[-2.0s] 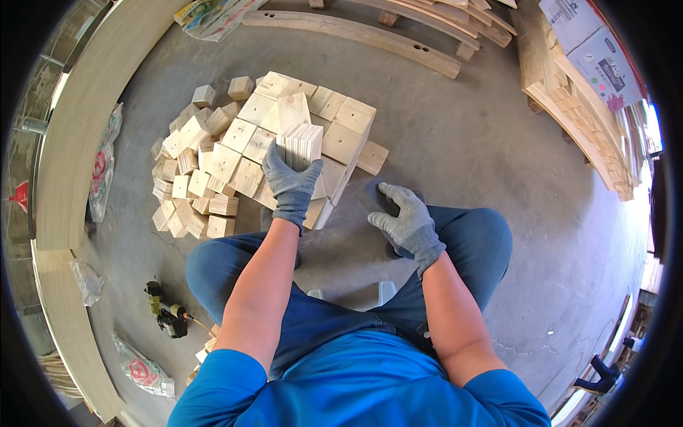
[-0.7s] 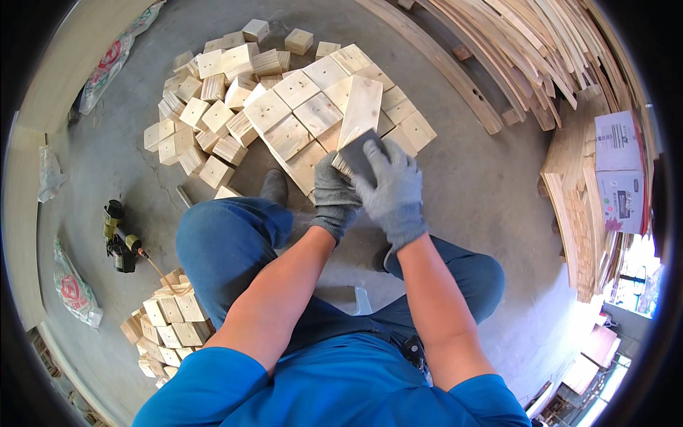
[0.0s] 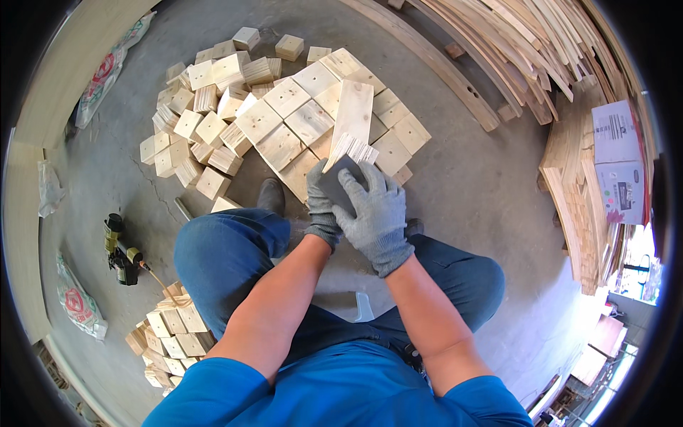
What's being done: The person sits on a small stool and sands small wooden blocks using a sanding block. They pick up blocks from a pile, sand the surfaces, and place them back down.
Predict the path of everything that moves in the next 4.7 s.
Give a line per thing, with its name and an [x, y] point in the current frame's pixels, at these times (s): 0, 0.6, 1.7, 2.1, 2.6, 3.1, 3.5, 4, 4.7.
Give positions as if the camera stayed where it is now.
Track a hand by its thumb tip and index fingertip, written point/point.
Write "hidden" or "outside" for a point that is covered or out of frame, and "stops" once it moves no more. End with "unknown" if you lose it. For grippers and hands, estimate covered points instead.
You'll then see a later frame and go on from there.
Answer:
small wooden block with a drilled hole: [353, 154] [358, 154] [346, 165] [357, 154] [351, 164] [346, 161] [344, 159] [333, 152] [334, 150]
dark gray sanding block: [344, 183] [342, 184] [356, 123] [346, 183] [374, 108] [471, 174] [475, 172] [476, 166] [463, 167]
left hand: [331, 167]/[348, 158] [334, 169]/[348, 163] [362, 182]/[348, 164] [333, 168]/[347, 160] [359, 176]/[351, 169] [359, 190]/[326, 157] [348, 180]/[308, 129] [346, 163]/[323, 114] [342, 177]/[306, 137]
right hand: [341, 205]/[346, 170] [337, 205]/[344, 169] [351, 146]/[362, 116] [341, 206]/[348, 169] [370, 127]/[382, 101] [462, 177]/[479, 158] [465, 185]/[481, 166] [466, 182]/[481, 165] [455, 182]/[471, 160]

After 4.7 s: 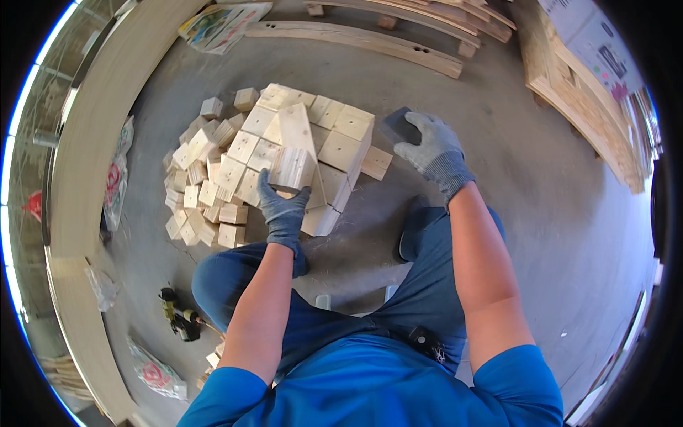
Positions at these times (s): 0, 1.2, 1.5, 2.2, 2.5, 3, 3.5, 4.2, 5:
small wooden block with a drilled hole: [291, 171] [312, 177] [307, 180] [297, 188] [299, 180] [303, 167] [316, 174] [302, 175] [296, 175]
dark gray sanding block: [401, 127] [305, 138] [296, 182] [295, 177] [294, 181] [300, 194] [308, 125] [427, 136] [416, 122]
left hand: [308, 190]/[265, 172] [331, 189]/[300, 177] [290, 185]/[298, 174] [295, 183]/[301, 170] [298, 185]/[303, 172] [292, 182]/[301, 171] [329, 190]/[305, 177] [322, 198]/[273, 180] [305, 175]/[274, 141]
right hand: [400, 146]/[408, 116] [309, 157]/[308, 128] [305, 200]/[297, 166] [302, 196]/[295, 164] [303, 198]/[294, 166] [306, 215]/[299, 181] [313, 140]/[316, 115] [420, 147]/[433, 119] [411, 140]/[424, 116]

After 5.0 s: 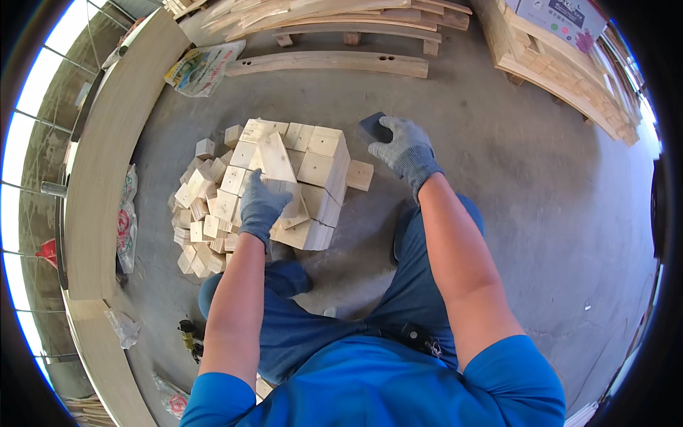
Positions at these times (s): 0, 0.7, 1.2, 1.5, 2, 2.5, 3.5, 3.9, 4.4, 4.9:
small wooden block with a drilled hole: [281, 196] [282, 199] [285, 196] [288, 197] [294, 200] [292, 200] [291, 203] [285, 209] [288, 188] [293, 195]
dark gray sanding block: [377, 128] [363, 138] [309, 166] [260, 207] [263, 172] [264, 180] [259, 186] [265, 204] [269, 212] [265, 163]
left hand: [288, 195]/[258, 170] [297, 217]/[254, 204] [308, 209]/[268, 204] [297, 209]/[275, 202] [309, 206]/[283, 202] [310, 205]/[279, 201] [308, 203]/[281, 198] [303, 204]/[278, 199] [295, 202]/[290, 194] [309, 204]/[279, 200]
right hand: [374, 146]/[385, 121] [371, 153]/[378, 124] [327, 179]/[324, 147] [285, 221]/[271, 192] [280, 185]/[275, 161] [285, 191]/[276, 164] [281, 195]/[273, 169] [289, 214]/[278, 187] [294, 223]/[283, 194] [282, 173]/[278, 148]

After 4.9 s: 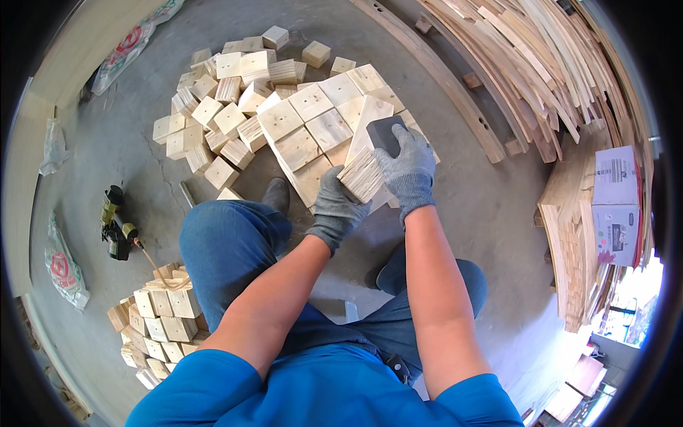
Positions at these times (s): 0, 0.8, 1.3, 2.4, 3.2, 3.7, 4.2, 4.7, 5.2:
small wooden block with a drilled hole: [363, 175] [351, 181] [356, 171] [348, 123] [371, 177] [388, 223] [428, 205] [376, 229] [366, 218]
dark gray sanding block: [386, 136] [360, 151] [475, 195] [381, 170] [373, 175] [369, 179] stops
left hand: [369, 196]/[347, 168] [364, 194]/[345, 170] [364, 196]/[339, 168] [327, 116]/[334, 106] [374, 174]/[357, 155] [400, 225]/[388, 198] [384, 176]/[370, 157] [363, 194]/[358, 167] [357, 208]/[360, 178]
right hand: [379, 153]/[395, 128] [357, 170]/[369, 141] [463, 199]/[483, 183] [373, 188]/[390, 161] [392, 218]/[430, 166] [391, 257]/[418, 205] [421, 210]/[446, 207] [371, 226]/[386, 234] [363, 219]/[376, 230]

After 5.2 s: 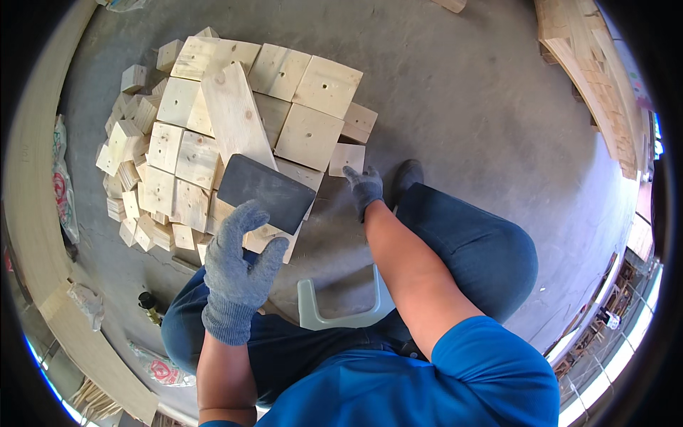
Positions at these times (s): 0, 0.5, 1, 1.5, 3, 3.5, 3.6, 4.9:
small wooden block with a drilled hole: [347, 160] [348, 155] [325, 254] [344, 166] [346, 152] stops
left hand: [275, 243]/[253, 205] [281, 255]/[256, 218] [285, 257]/[260, 220] [277, 266]/[253, 229] [276, 263]/[260, 224] [280, 264]/[259, 229] [282, 268]/[260, 231] [290, 276]/[268, 237]
right hand: [341, 169]/[366, 165] [327, 167]/[370, 153] [312, 264]/[330, 249] [326, 178]/[352, 168] [335, 161]/[352, 158] [345, 176]/[353, 175] [330, 194]/[335, 189] [335, 247]/[336, 238]

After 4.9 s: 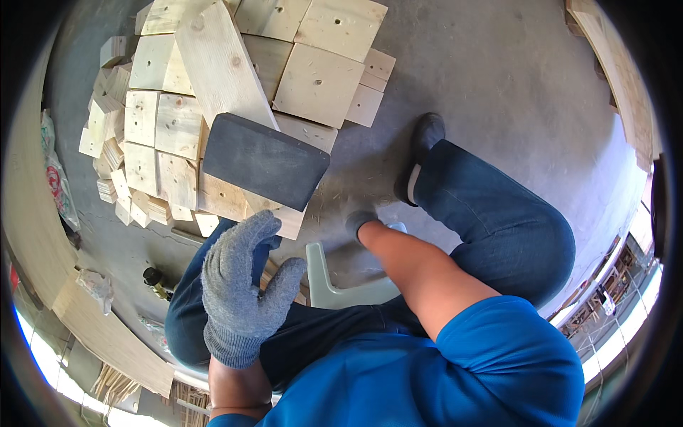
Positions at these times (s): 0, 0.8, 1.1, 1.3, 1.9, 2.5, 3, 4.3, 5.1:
left hand: [301, 264]/[270, 219] [299, 275]/[268, 233] [297, 271]/[274, 233] [301, 257]/[272, 217] [224, 282]/[186, 240] [124, 224]/[102, 208] [156, 174]/[129, 149] [157, 144]/[145, 110] [141, 165]/[114, 143]
right hand: [345, 206]/[346, 196] [337, 234]/[336, 232] [345, 204]/[343, 200] [347, 209]/[347, 203] [372, 223]/[367, 191] [372, 220]/[370, 187] [363, 220]/[367, 188] [348, 224]/[351, 194] [352, 220]/[353, 191]

